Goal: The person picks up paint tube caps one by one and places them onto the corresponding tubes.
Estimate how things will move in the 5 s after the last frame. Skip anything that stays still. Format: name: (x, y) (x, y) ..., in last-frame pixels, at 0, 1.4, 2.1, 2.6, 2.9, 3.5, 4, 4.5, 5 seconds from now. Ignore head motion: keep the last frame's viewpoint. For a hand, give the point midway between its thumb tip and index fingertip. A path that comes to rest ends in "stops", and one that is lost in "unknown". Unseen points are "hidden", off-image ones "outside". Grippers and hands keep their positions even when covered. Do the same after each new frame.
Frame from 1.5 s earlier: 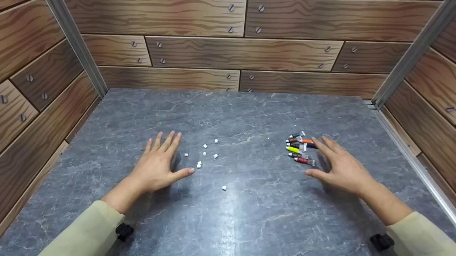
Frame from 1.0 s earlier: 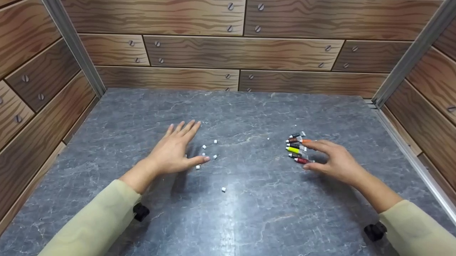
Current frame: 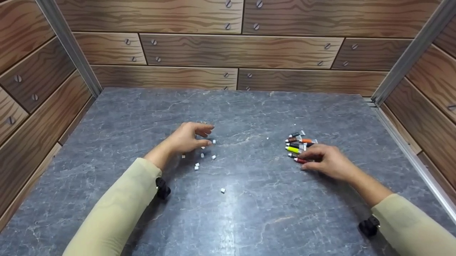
red paint tube: (301, 161) (300, 162) (294, 157) (281, 152) (273, 152) (262, 154) (254, 153) (252, 153) (249, 155)
small white cap: (214, 142) (214, 142) (209, 134) (210, 141) (210, 145) (223, 150) (232, 152) (237, 155) (239, 156)
left hand: (220, 139) (223, 145) (218, 139) (219, 145) (220, 148) (232, 153) (240, 155) (245, 158) (247, 159)
right hand: (303, 165) (304, 165) (297, 160) (285, 156) (278, 156) (266, 157) (262, 155) stops

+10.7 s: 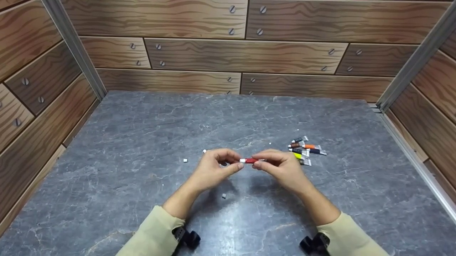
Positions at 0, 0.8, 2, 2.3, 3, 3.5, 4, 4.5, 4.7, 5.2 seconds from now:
red paint tube: (251, 161) (250, 161) (251, 161) (251, 161) (250, 161) (250, 162) (250, 163) (250, 156) (249, 152) (245, 140)
small white cap: (242, 161) (242, 162) (243, 161) (243, 161) (243, 162) (242, 162) (242, 163) (241, 155) (240, 151) (237, 140)
left hand: (250, 166) (250, 166) (250, 163) (249, 164) (250, 165) (250, 164) (250, 165) (249, 158) (248, 155) (244, 145)
right hand: (260, 163) (259, 164) (259, 164) (259, 164) (259, 165) (259, 164) (259, 165) (262, 159) (262, 155) (260, 143)

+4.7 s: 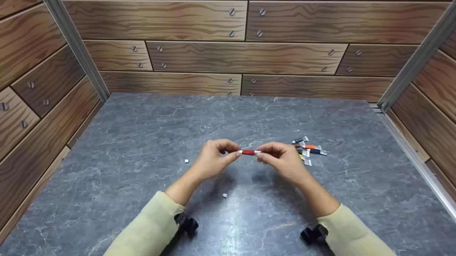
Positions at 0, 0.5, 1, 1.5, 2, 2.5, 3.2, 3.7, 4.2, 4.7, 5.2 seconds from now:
red paint tube: (249, 152) (245, 141) (241, 133) (242, 137) stops
small white cap: (240, 151) (237, 141) (234, 132) (234, 136) stops
left hand: (248, 155) (245, 145) (241, 137) (241, 140) (241, 143) (236, 140) (224, 135) (213, 144) (214, 161) (216, 171) (221, 179)
right hand: (263, 156) (260, 143) (256, 136) (256, 139) (256, 141) (265, 137) (310, 137) (319, 148) (318, 152) stops

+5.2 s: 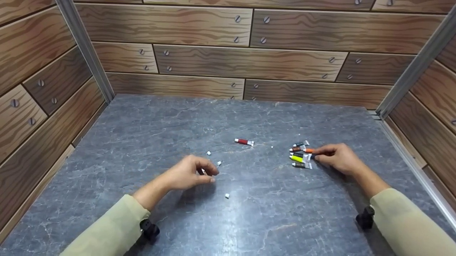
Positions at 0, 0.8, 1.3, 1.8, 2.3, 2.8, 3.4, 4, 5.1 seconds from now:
dark blue paint tube: (313, 156) (309, 155) (305, 156) (298, 158) (292, 160) (288, 160) (284, 161) (277, 164) (263, 165)
small white cap: (227, 196) (227, 196) (227, 196) (227, 196) (227, 195) (227, 196) (227, 186) (234, 169) (240, 167)
left hand: (224, 180) (230, 192) (233, 196) (235, 198) (235, 198) (235, 199) (235, 190) (242, 173) (248, 171)
right hand: (318, 158) (316, 157) (310, 159) (302, 161) (297, 162) (293, 163) (288, 164) (282, 167) (268, 168)

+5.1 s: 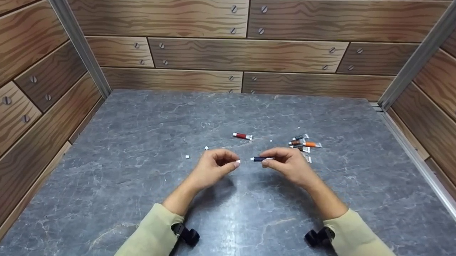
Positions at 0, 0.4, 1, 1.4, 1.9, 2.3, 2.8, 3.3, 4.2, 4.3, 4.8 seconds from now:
dark blue paint tube: (260, 159) (256, 161) (254, 163) stops

